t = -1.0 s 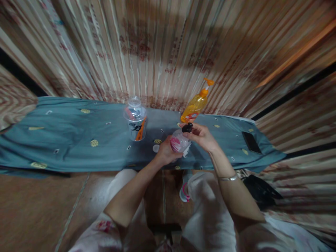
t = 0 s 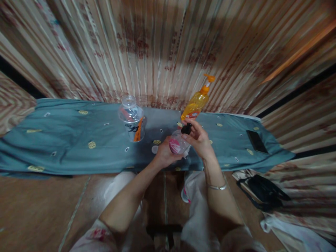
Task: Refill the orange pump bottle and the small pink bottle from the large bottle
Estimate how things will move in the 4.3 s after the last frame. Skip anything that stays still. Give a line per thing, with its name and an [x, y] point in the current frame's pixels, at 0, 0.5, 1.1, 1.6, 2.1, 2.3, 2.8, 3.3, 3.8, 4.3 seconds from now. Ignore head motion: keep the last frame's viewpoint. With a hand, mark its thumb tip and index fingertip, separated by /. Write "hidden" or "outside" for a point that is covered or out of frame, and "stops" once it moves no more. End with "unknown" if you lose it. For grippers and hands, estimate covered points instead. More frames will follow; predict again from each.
small pink bottle: [178, 143] [179, 142] [178, 143] [176, 143] [181, 141] [185, 138] [198, 120] stops
black pump cap: [186, 129] [185, 129] [185, 129] [186, 129] [188, 129] [192, 124] [204, 106] [208, 106] stops
left hand: [182, 156]/[176, 141] [183, 156]/[176, 141] [181, 155]/[175, 141] [181, 155]/[175, 141] [181, 155]/[176, 142] [181, 152]/[178, 137] [192, 129]/[191, 113] [193, 130]/[191, 115] [175, 139]/[169, 124] [136, 139]/[108, 127]
right hand: [181, 135]/[182, 123] [181, 134]/[181, 124] [177, 131]/[177, 128] [177, 129]/[177, 128] [170, 146]/[182, 127] [174, 145]/[183, 130] [192, 125]/[194, 112] [194, 123]/[196, 117] [195, 128]/[202, 121] [179, 140]/[180, 131]

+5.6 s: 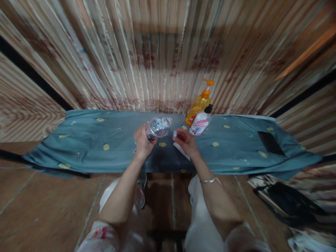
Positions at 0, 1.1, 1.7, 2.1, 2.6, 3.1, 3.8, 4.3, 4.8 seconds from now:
large clear bottle: [156, 129] [159, 138] [159, 139] [159, 140] [159, 140] [161, 136] [169, 135] [162, 128] [164, 129]
white bottle cap: [175, 134] [183, 138] [183, 139] [183, 140] [183, 139] [183, 135] [187, 134] [171, 118] [175, 120]
white tissue: [181, 149] [181, 149] [181, 149] [181, 149] [181, 149] [179, 146] [186, 125] [173, 132] [159, 132]
left hand: [155, 139]/[148, 123] [155, 146]/[158, 130] [157, 147]/[160, 131] [157, 147]/[160, 131] [157, 147]/[160, 131] [159, 145]/[159, 129] [165, 143]/[164, 128] [164, 137]/[157, 121] unknown
right hand: [171, 138]/[171, 133] [179, 142]/[180, 136] [179, 142]/[181, 140] [179, 143]/[179, 139] [178, 141]/[178, 140] [179, 150]/[179, 141] [186, 128]/[183, 123] [173, 139]/[175, 124] [165, 136]/[157, 129]

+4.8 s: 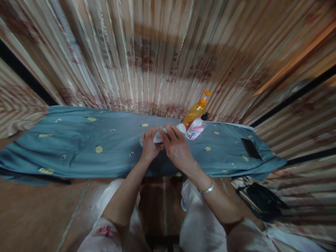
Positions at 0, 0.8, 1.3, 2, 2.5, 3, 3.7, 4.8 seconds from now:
large clear bottle: [162, 133] [165, 135] [159, 132] [161, 133] [161, 133] [162, 136] [160, 135] [148, 129]
white bottle cap: [174, 125] [181, 130] [159, 114] [160, 110] [158, 108] [158, 111] [159, 112] [127, 108]
white tissue: [159, 136] [176, 120] [169, 131] [166, 126] [172, 129] [171, 123] [169, 123] [160, 154]
right hand: [165, 140]/[158, 132] [175, 123]/[173, 123] [169, 137]/[170, 126] [167, 133]/[167, 121] [170, 133]/[168, 127] [169, 126]/[169, 117] [168, 127]/[166, 117] [165, 151]/[163, 148]

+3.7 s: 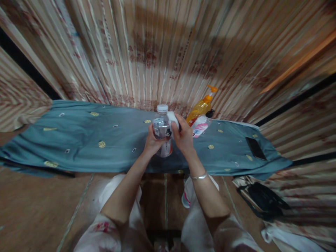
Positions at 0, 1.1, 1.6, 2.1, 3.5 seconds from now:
large clear bottle: [163, 132] [151, 126] [152, 126] hidden hidden
white bottle cap: [162, 109] [130, 103] [135, 100] hidden hidden
white tissue: [173, 119] [163, 151] [171, 145] [178, 141] [179, 149]
left hand: [169, 137]/[157, 124] [155, 125]/[143, 124] [156, 127]/[145, 123] unknown
right hand: [171, 123]/[170, 113] [167, 148]/[165, 145] [172, 142]/[170, 138] [180, 146]/[179, 137] [199, 145]/[200, 140]

